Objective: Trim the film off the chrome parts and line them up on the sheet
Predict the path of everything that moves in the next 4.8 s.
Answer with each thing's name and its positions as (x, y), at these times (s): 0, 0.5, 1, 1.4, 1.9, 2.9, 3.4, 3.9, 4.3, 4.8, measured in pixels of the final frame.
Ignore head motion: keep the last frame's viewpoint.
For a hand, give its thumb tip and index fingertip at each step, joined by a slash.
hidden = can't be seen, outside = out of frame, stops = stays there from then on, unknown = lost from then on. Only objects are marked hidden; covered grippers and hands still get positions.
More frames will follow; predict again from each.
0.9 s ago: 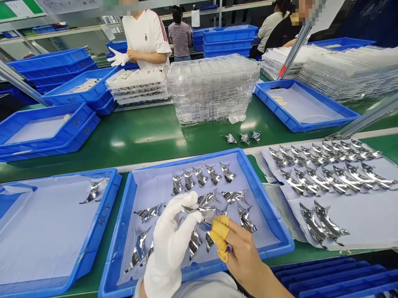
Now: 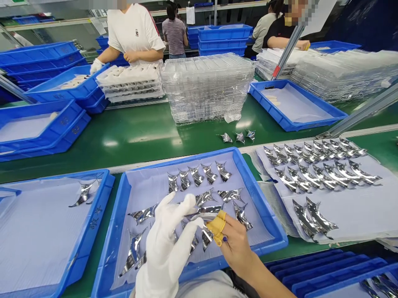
curved chrome part: (205, 213) (197, 216) (198, 227) (198, 234) (196, 244) (195, 240) (196, 239) (200, 238) (200, 227) (197, 232)
thin blue-tipped trimming tool: (225, 239) (219, 255) (232, 238) (235, 234) (227, 224) (229, 227) (226, 224) (234, 234) (233, 237) (236, 238)
left hand: (190, 221)/(191, 201) (181, 215)/(181, 199) (185, 208)/(184, 201) (187, 202)/(184, 197) (197, 205)/(191, 202) (194, 223)/(193, 205) (196, 227)/(203, 212) (190, 204)/(190, 200) (193, 233)/(193, 225) (185, 204)/(184, 198)
right hand: (218, 226)/(200, 229) (219, 231)/(202, 229) (205, 232)/(218, 248) (208, 231)/(215, 246) (207, 227)/(211, 237) (204, 227)/(209, 238) (196, 220)/(208, 232) (213, 229)/(215, 246) (204, 234)/(213, 246) (200, 242)/(212, 250)

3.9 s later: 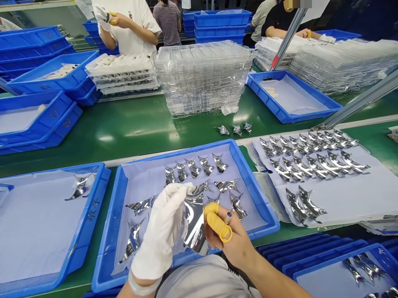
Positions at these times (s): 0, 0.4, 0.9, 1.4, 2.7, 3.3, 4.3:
curved chrome part: (195, 222) (195, 211) (193, 216) (164, 194) (134, 183) stops
curved chrome part: (170, 175) (170, 175) (170, 175) (170, 175) (188, 203) (195, 198) (198, 203)
thin blue-tipped trimming tool: (228, 218) (227, 221) (230, 222) (212, 217) (210, 220) (222, 215) (221, 220)
left hand: (185, 192)/(186, 189) (188, 217)/(188, 210) (181, 192)/(180, 187) (156, 173)/(159, 177) (181, 187)/(186, 181) (180, 196)/(182, 180) (184, 214)/(188, 205)
right hand: (208, 213)/(210, 230) (199, 219)/(208, 230) (195, 226)/(207, 234) (200, 197)/(200, 208) (196, 201)/(199, 211) (202, 211)/(204, 222) (200, 212)/(201, 224)

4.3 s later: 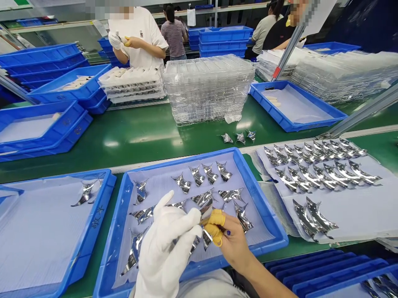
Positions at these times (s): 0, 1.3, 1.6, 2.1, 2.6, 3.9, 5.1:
curved chrome part: (205, 215) (191, 237) (190, 234) (194, 236) (198, 231) (162, 199) (155, 185)
curved chrome part: (182, 182) (182, 182) (182, 182) (182, 182) (182, 182) (182, 182) (191, 186)
thin blue-tipped trimming tool: (227, 233) (225, 220) (226, 220) (228, 223) (228, 230) (219, 220) (227, 214)
left hand: (190, 226)/(196, 217) (189, 200)/(186, 198) (186, 195)/(180, 190) (196, 234)/(197, 214) (189, 199)/(191, 198) (155, 178)/(159, 179) (186, 174)/(184, 175)
right hand: (206, 224)/(206, 237) (203, 222)/(206, 229) (201, 223)/(206, 228) (196, 216)/(206, 231) (198, 232)/(209, 236) (206, 224)/(203, 228) (213, 209)/(210, 215)

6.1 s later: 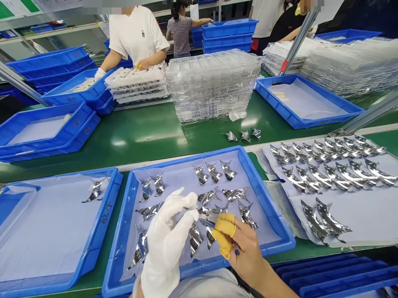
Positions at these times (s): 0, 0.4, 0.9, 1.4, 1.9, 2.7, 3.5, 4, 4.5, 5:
curved chrome part: (208, 216) (213, 216) (203, 224) (202, 238) (201, 243) (200, 242) (202, 248) (201, 237) (204, 229) (202, 233)
thin blue-tipped trimming tool: (236, 252) (230, 242) (231, 231) hidden hidden hidden hidden hidden hidden (236, 242)
right hand: (216, 229)/(207, 232) (219, 225)/(202, 224) (218, 226)/(207, 214) (214, 236)/(197, 227) (217, 239)/(195, 230) (216, 235)/(195, 230) (217, 238)/(195, 231) (212, 249)/(200, 240) (220, 237)/(210, 243) (212, 235)/(217, 247)

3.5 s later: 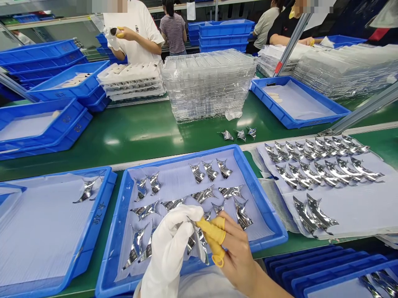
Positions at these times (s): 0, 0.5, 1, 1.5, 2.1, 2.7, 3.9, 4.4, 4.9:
curved chrome part: (200, 240) (199, 230) (202, 222) (200, 226) (202, 227) (192, 231) (363, 213) (340, 209) (340, 209)
curved chrome part: (197, 173) (197, 173) (197, 173) (197, 173) (197, 173) (197, 173) (197, 173) (197, 173) (204, 188)
thin blue-tipped trimming tool: hidden hidden hidden (232, 235) (228, 224) (224, 221) hidden hidden hidden
left hand: (190, 221)/(197, 215) (187, 216)/(186, 207) (186, 219)/(187, 213) (189, 208)/(186, 200) (192, 199)/(186, 195) (191, 195)/(188, 194) unknown
right hand: (214, 232)/(192, 226) (209, 243)/(197, 235) (216, 232)/(207, 237) (209, 230)/(213, 241) (216, 220)/(216, 231) (208, 219)/(212, 228) (350, 218)/(341, 216) (322, 210)/(317, 206) unknown

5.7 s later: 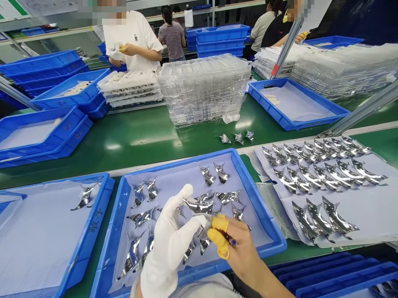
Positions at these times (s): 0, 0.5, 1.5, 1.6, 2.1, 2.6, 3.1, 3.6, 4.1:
curved chrome part: (201, 209) (208, 223) (206, 220) (205, 219) (197, 228) (201, 231) (199, 233) (199, 238) (201, 230)
thin blue-tipped trimming tool: (232, 242) (227, 254) (222, 260) (223, 254) (232, 245) (232, 236) (237, 235) (233, 233) (233, 237)
left hand: (198, 213)/(186, 190) (186, 222)/(190, 214) (187, 219)/(186, 204) (185, 220)/(188, 209) (187, 201)/(185, 196) (190, 198)/(186, 196) (194, 200)/(189, 194) unknown
right hand: (208, 228)/(209, 244) (214, 230)/(201, 231) (215, 232)/(204, 237) (216, 231)/(203, 238) (201, 241)/(216, 257) (208, 233)/(213, 246) (210, 237)/(215, 243) (200, 227)/(213, 238) (202, 234)/(214, 241)

